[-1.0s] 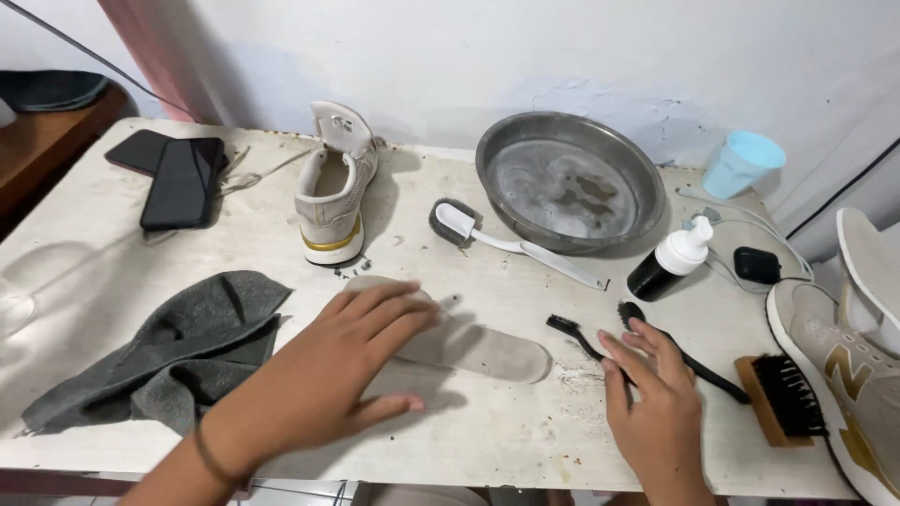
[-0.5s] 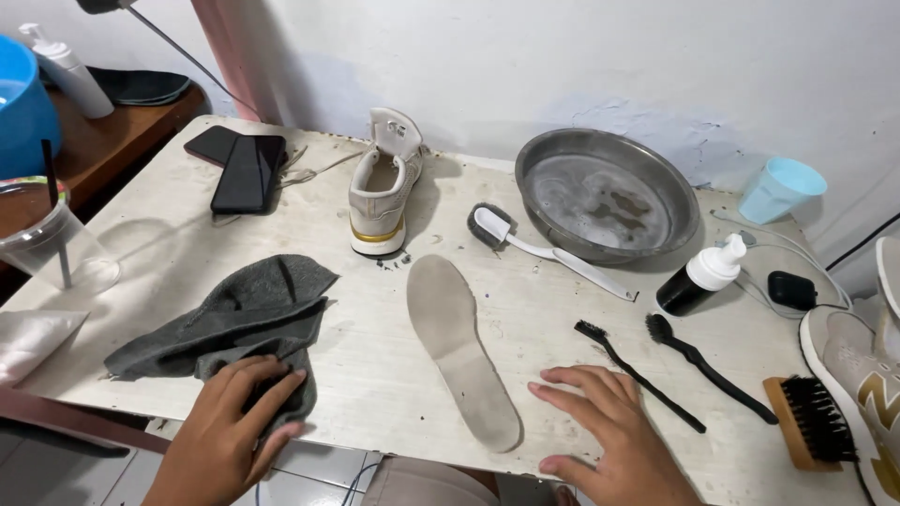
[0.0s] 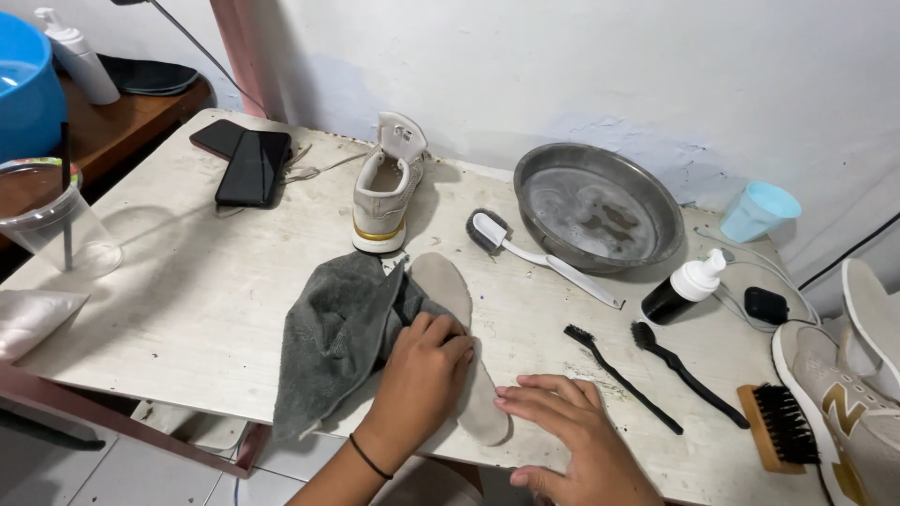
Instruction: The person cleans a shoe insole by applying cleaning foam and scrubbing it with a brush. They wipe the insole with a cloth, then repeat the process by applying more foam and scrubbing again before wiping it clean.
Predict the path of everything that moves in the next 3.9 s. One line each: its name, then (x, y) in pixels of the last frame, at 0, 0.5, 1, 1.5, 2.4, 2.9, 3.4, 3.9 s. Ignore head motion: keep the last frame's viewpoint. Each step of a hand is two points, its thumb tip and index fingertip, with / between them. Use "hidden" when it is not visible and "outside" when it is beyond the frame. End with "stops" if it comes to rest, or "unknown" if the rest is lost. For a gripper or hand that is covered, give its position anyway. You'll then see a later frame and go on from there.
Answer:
dark grey cloth: (345, 330) (337, 332) (355, 335) (378, 347) (333, 342) (379, 363) (210, 290) (257, 278)
left hand: (467, 356)/(472, 343) (454, 343)/(447, 344) (470, 345)/(465, 341) (483, 387)/(477, 380) (435, 331)/(431, 340) (468, 414)/(472, 415) (322, 325)/(320, 303) (452, 407)/(450, 403)
right hand: (505, 469)/(494, 403) (488, 327)/(452, 325) (498, 316)/(472, 270) (500, 319)/(471, 276) (503, 329)/(459, 296) (505, 330)/(461, 296) (521, 346)/(517, 302) (585, 489)/(593, 438)

